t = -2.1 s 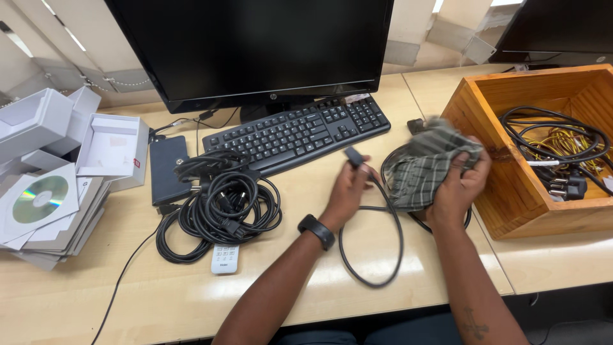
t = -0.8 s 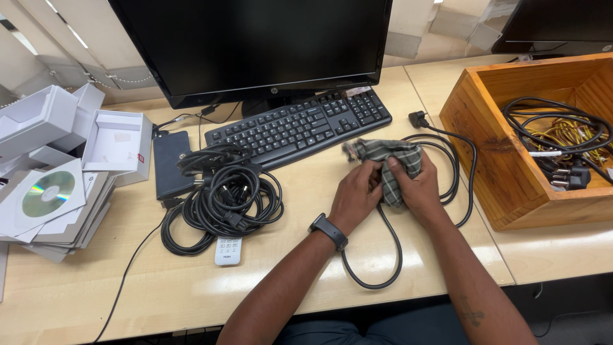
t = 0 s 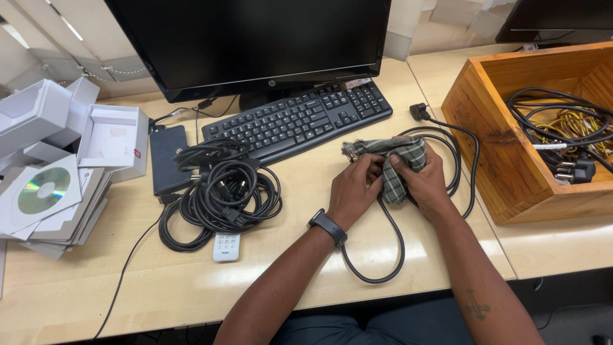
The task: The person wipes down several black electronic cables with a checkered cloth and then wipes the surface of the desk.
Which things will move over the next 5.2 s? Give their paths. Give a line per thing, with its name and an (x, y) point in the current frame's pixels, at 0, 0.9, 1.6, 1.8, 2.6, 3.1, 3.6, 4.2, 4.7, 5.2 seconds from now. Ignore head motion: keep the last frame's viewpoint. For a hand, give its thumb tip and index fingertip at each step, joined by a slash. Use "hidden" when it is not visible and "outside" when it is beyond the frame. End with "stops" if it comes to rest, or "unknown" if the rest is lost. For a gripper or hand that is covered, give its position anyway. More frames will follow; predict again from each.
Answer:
green checkered cloth: (395, 161) (392, 160) (397, 163) (397, 157) (392, 168) (417, 153) (448, 142) (443, 145) (381, 179) (365, 160)
black power cable: (407, 199) (406, 197) (407, 198) (405, 198) (405, 201) (391, 200) (391, 189) (392, 188) (420, 169) (421, 176)
left hand: (382, 179)/(379, 162) (381, 170)/(372, 163) (382, 170)/(373, 159) (379, 165)/(371, 151) (382, 175)/(373, 166) (358, 146)/(353, 143) (342, 140)/(349, 157) (373, 254)/(396, 197) (367, 219)/(343, 165) (366, 208)/(348, 171)
right hand: (389, 157)/(393, 144) (391, 157)/(394, 150) (400, 148)/(404, 151) (417, 143)/(407, 147) (385, 155)/(392, 155) (451, 136)/(436, 133) (508, 147)/(465, 117) (513, 148)/(473, 117) (379, 171)/(380, 142) (350, 167)/(358, 145)

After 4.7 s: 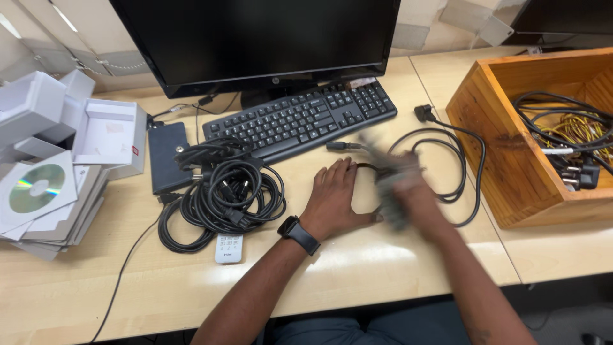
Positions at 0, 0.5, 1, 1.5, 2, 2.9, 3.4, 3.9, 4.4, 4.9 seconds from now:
green checkered cloth: (394, 182) (375, 161) (381, 172) (390, 191) (386, 169) (390, 192) (481, 175) (477, 183) (434, 192) (428, 166)
black power cable: (431, 172) (432, 180) (435, 178) (430, 168) (439, 167) (429, 162) (408, 171) (398, 164) (379, 165) (374, 169)
left hand: (376, 222)/(352, 167) (376, 210)/(357, 172) (375, 212)/(354, 167) (373, 215)/(352, 166) (382, 229)/(346, 172) (380, 228)/(347, 166) (351, 183)/(341, 147) (417, 212)/(420, 182) (389, 202)/(386, 166) (388, 205)/(385, 175)
right hand: (394, 174)/(393, 144) (360, 168)/(367, 147) (372, 186)/(374, 156) (377, 204)/(375, 182) (379, 167)/(381, 171) (381, 216)/(378, 191) (492, 184)/(486, 172) (508, 170)/(494, 164) (404, 219)/(402, 186) (390, 181)/(391, 152)

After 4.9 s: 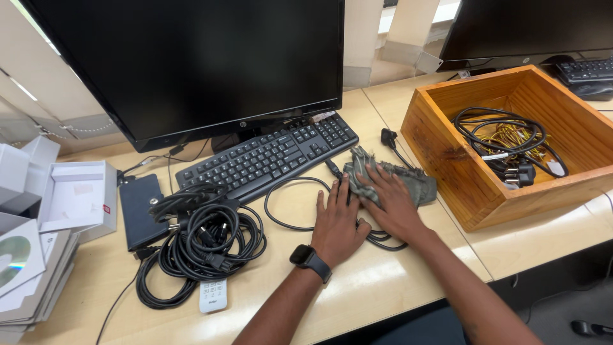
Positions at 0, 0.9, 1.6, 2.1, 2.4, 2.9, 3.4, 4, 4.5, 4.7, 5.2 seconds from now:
green checkered cloth: (393, 182) (396, 200) (392, 175) (404, 231) (410, 198) (365, 185) (339, 176) (386, 155) (377, 199) (396, 188) (411, 244)
black power cable: (345, 192) (344, 196) (349, 194) (356, 189) (355, 196) (340, 198) (353, 202) (356, 196) (347, 201) (350, 199) (356, 195)
left hand: (363, 223)/(356, 195) (365, 224)/(350, 194) (362, 224)/(358, 193) (364, 222)/(356, 191) (362, 223)/(356, 193) (362, 226)/(356, 200) (364, 225)/(362, 203) (362, 224)/(357, 192) (364, 221)/(358, 196) (361, 220)/(361, 191) (360, 204)/(353, 187)
right hand: (361, 201)/(359, 174) (382, 235)/(371, 205) (375, 199)/(372, 175) (392, 273)/(379, 233) (411, 235)/(403, 200) (372, 212)/(352, 184) (350, 202)/(326, 176) (394, 175)/(378, 153) (404, 229)/(373, 202) (427, 225)/(397, 195) (456, 290)/(421, 264)

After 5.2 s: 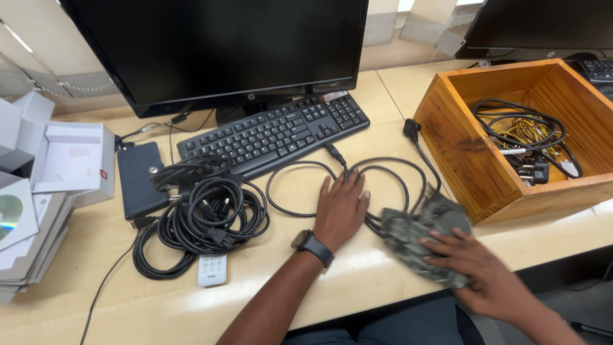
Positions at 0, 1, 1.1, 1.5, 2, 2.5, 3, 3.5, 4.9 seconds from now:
green checkered cloth: (424, 238) (460, 246) stops
black power cable: (364, 184) (370, 177) (376, 162) (408, 129) (368, 173) (346, 163) (346, 159) (344, 154) (367, 151)
left hand: (367, 193)/(361, 175) (328, 173)/(324, 140) (305, 161)/(300, 132) (302, 156)/(300, 140) (351, 169)/(344, 136) (317, 155)/(325, 149) (318, 157)/(321, 139) (299, 154)/(293, 138) (337, 163)/(335, 149)
right hand: (460, 285)/(427, 257) (378, 205)/(378, 194) (389, 176)/(389, 168) (473, 83)/(466, 86) (393, 135)/(388, 132) (401, 166)/(401, 156) (388, 182)/(390, 165) (438, 133)/(443, 118) (408, 183)/(398, 169)

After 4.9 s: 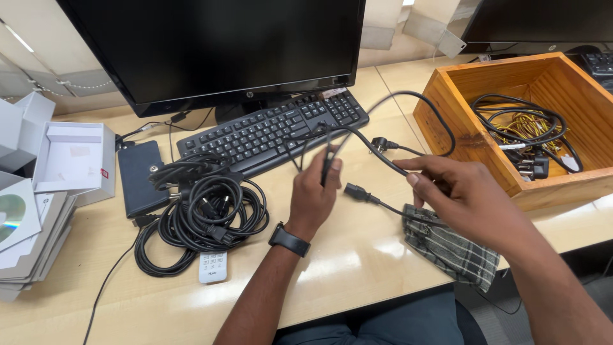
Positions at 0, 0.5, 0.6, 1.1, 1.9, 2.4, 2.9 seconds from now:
black power cable: (369, 149) (370, 169) (366, 173) (367, 174) (358, 183) (361, 198) (367, 187)
left hand: (339, 160)/(336, 146) (377, 196)/(381, 174) (342, 170)/(367, 157) (327, 157)/(356, 154) (352, 166)/(366, 162) (327, 154)/(354, 167) (275, 67)/(304, 62)
right hand: (409, 180)/(400, 166) (386, 170)/(385, 167) (384, 176)/(380, 175) (384, 180)/(386, 157) (372, 188)/(367, 158) (385, 203)/(389, 191) (405, 233)/(415, 236)

